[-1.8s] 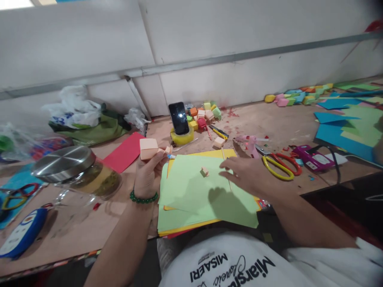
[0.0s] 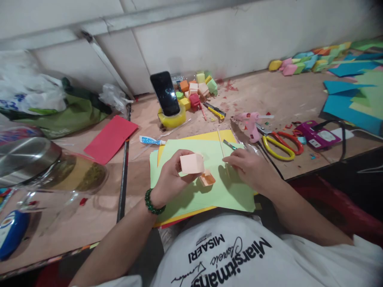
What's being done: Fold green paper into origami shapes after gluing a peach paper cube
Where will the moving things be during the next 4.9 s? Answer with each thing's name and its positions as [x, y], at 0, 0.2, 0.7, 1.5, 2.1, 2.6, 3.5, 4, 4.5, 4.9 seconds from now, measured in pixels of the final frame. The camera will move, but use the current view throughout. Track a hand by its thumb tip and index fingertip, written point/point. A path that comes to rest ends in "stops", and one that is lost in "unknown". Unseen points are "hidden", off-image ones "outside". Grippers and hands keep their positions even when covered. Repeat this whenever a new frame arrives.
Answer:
peach paper cube: [191, 163] [193, 164] [193, 164] [201, 174] [204, 174] [204, 170] [202, 178] [201, 178] stops
wooden skewer: [223, 156] [224, 157] [223, 158] [233, 161] [249, 165] [243, 163] [236, 155] [243, 158] [268, 187] [243, 185]
left hand: [205, 172]/[195, 159] [204, 172]/[196, 160] [204, 172]/[196, 160] [207, 181]/[203, 168] [210, 182]/[206, 170] [207, 180]/[204, 169] [210, 183]/[201, 172] [211, 184]/[201, 171] [210, 187]/[202, 171] [208, 188]/[202, 173]
right hand: [235, 161]/[224, 162] [233, 165]/[224, 165] [233, 170]/[229, 174] unknown

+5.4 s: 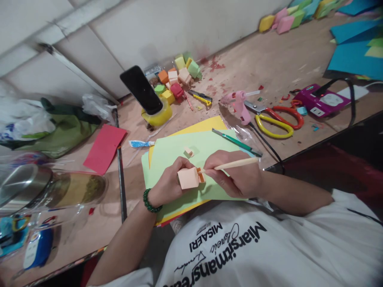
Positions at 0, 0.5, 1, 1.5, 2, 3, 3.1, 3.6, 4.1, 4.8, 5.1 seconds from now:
peach paper cube: [189, 178] [189, 178] [190, 178] [154, 164] [165, 156] [170, 161] [168, 163] [166, 163] [168, 161] [173, 162] [174, 162]
open peach paper box half: [201, 175] [202, 177] [202, 178] [166, 165] [172, 167] [176, 158] [173, 160] [170, 165] [172, 164] hidden hidden
wooden skewer: [229, 165] [206, 159] [205, 162] [202, 164] [183, 202] stops
left hand: [197, 183]/[190, 171] [199, 184]/[192, 172] [199, 184]/[191, 173] [166, 164]/[173, 153] [151, 159]/[168, 143] [159, 159]/[175, 143] [160, 161]/[176, 145] [161, 164]/[173, 146] [166, 166]/[172, 146] [174, 170]/[174, 152] [176, 172]/[175, 153]
right hand: [207, 174]/[202, 173] [201, 171]/[196, 169] [202, 177]/[199, 175] [215, 157]/[198, 157] [181, 170]/[170, 155] [183, 162]/[181, 143] [182, 164]/[180, 145] [180, 168]/[173, 156] [184, 162]/[172, 152] [182, 158]/[174, 145] [180, 157]/[175, 146]

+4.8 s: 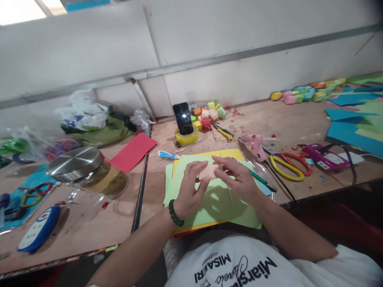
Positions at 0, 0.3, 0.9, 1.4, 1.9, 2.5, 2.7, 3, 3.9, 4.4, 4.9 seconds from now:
peach paper cube: [207, 171] [208, 172] [204, 167] [206, 170] [206, 172] [206, 176] [206, 176] [207, 173] [188, 160] [187, 165] [192, 169]
pink hot glue gun: [256, 145] [256, 145] [256, 145] [256, 145] [256, 145] [256, 145] [256, 145] [256, 145] [256, 145] [261, 142] [244, 182]
left hand: [209, 178]/[210, 164] [210, 180]/[210, 165] [205, 173]/[201, 158] [205, 173]/[206, 159] [204, 167]/[206, 163] [207, 170]/[211, 170] [207, 169]/[211, 170] [214, 179]/[210, 167] [183, 153]/[192, 156] [180, 155]/[196, 160] [188, 152]/[198, 167]
right hand: [216, 170]/[210, 159] [215, 169]/[209, 160] [213, 173]/[208, 158] [214, 176]/[207, 162] [216, 176]/[209, 169] [213, 182]/[207, 171] [212, 183]/[208, 165] [211, 181]/[209, 170] [261, 150]/[269, 155] [256, 146]/[264, 150] [232, 189]/[237, 187]

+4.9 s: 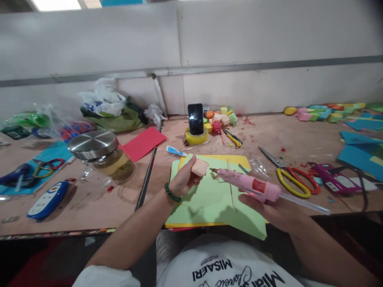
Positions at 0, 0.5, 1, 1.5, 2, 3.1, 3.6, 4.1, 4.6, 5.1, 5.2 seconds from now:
peach paper cube: [200, 167] [202, 170] [201, 169] [201, 168] [202, 168] [189, 155] [191, 157] [194, 159] [201, 163] stops
tiny folded peach paper piece: [214, 175] [214, 175] [214, 175] [214, 175] [214, 175] [214, 175] [214, 175] [223, 172] hidden hidden hidden
pink hot glue gun: [253, 186] [240, 184] [240, 183] [241, 182] [263, 183] hidden [269, 160] stops
left hand: [198, 150]/[206, 166] [202, 152]/[207, 169] [201, 151]/[207, 168] [200, 151]/[206, 169] [200, 151]/[206, 168] [181, 146]/[189, 148] [184, 145]/[192, 154] [187, 147]/[195, 154] [198, 154]/[200, 156] [204, 156]/[201, 157] [204, 156]/[201, 157]
right hand: [239, 191]/[243, 191] [228, 190]/[245, 197] [228, 191]/[245, 198] [227, 191]/[235, 196] [239, 185]/[236, 183] unknown

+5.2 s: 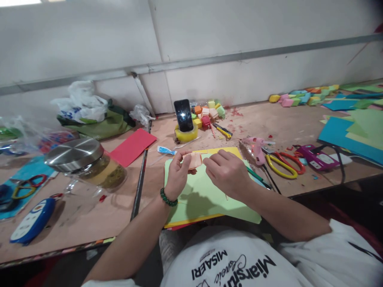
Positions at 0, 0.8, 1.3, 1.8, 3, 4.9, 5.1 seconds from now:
peach paper cube: [194, 160] [198, 166] [200, 167] [199, 166] [201, 172] hidden [196, 111]
left hand: [193, 153]/[191, 154] [198, 154]/[203, 163] [200, 156]/[202, 168] [199, 156]/[203, 166] [206, 166]/[201, 157] [195, 162]/[192, 154] [194, 161]/[192, 153]
right hand: [209, 161]/[206, 168] [209, 161]/[210, 161] [212, 160]/[210, 165] [206, 164]/[208, 149] [205, 170]/[204, 156] unknown

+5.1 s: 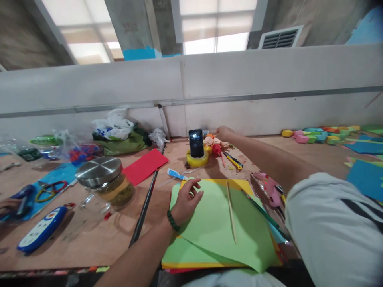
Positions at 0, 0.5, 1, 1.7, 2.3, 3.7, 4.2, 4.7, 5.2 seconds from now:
wooden skewer: [231, 210] [231, 210] [260, 195] stops
green craft knife: [263, 214] [263, 214] [264, 195] [272, 206] stops
left hand: [204, 191]/[202, 182] [211, 212]/[210, 196] [236, 265]/[233, 232] [214, 247]/[220, 233] [188, 250]/[195, 250] [191, 237]/[190, 246] [187, 237]/[186, 246] [187, 238]/[187, 246] [189, 239]/[189, 247]
right hand: [214, 138]/[216, 134] [226, 233]/[225, 223] [269, 213]/[261, 210] [277, 241]/[256, 238] [280, 244]/[256, 238] [245, 219]/[250, 220] [236, 215]/[237, 193] [234, 213]/[237, 199] [235, 215]/[239, 199]

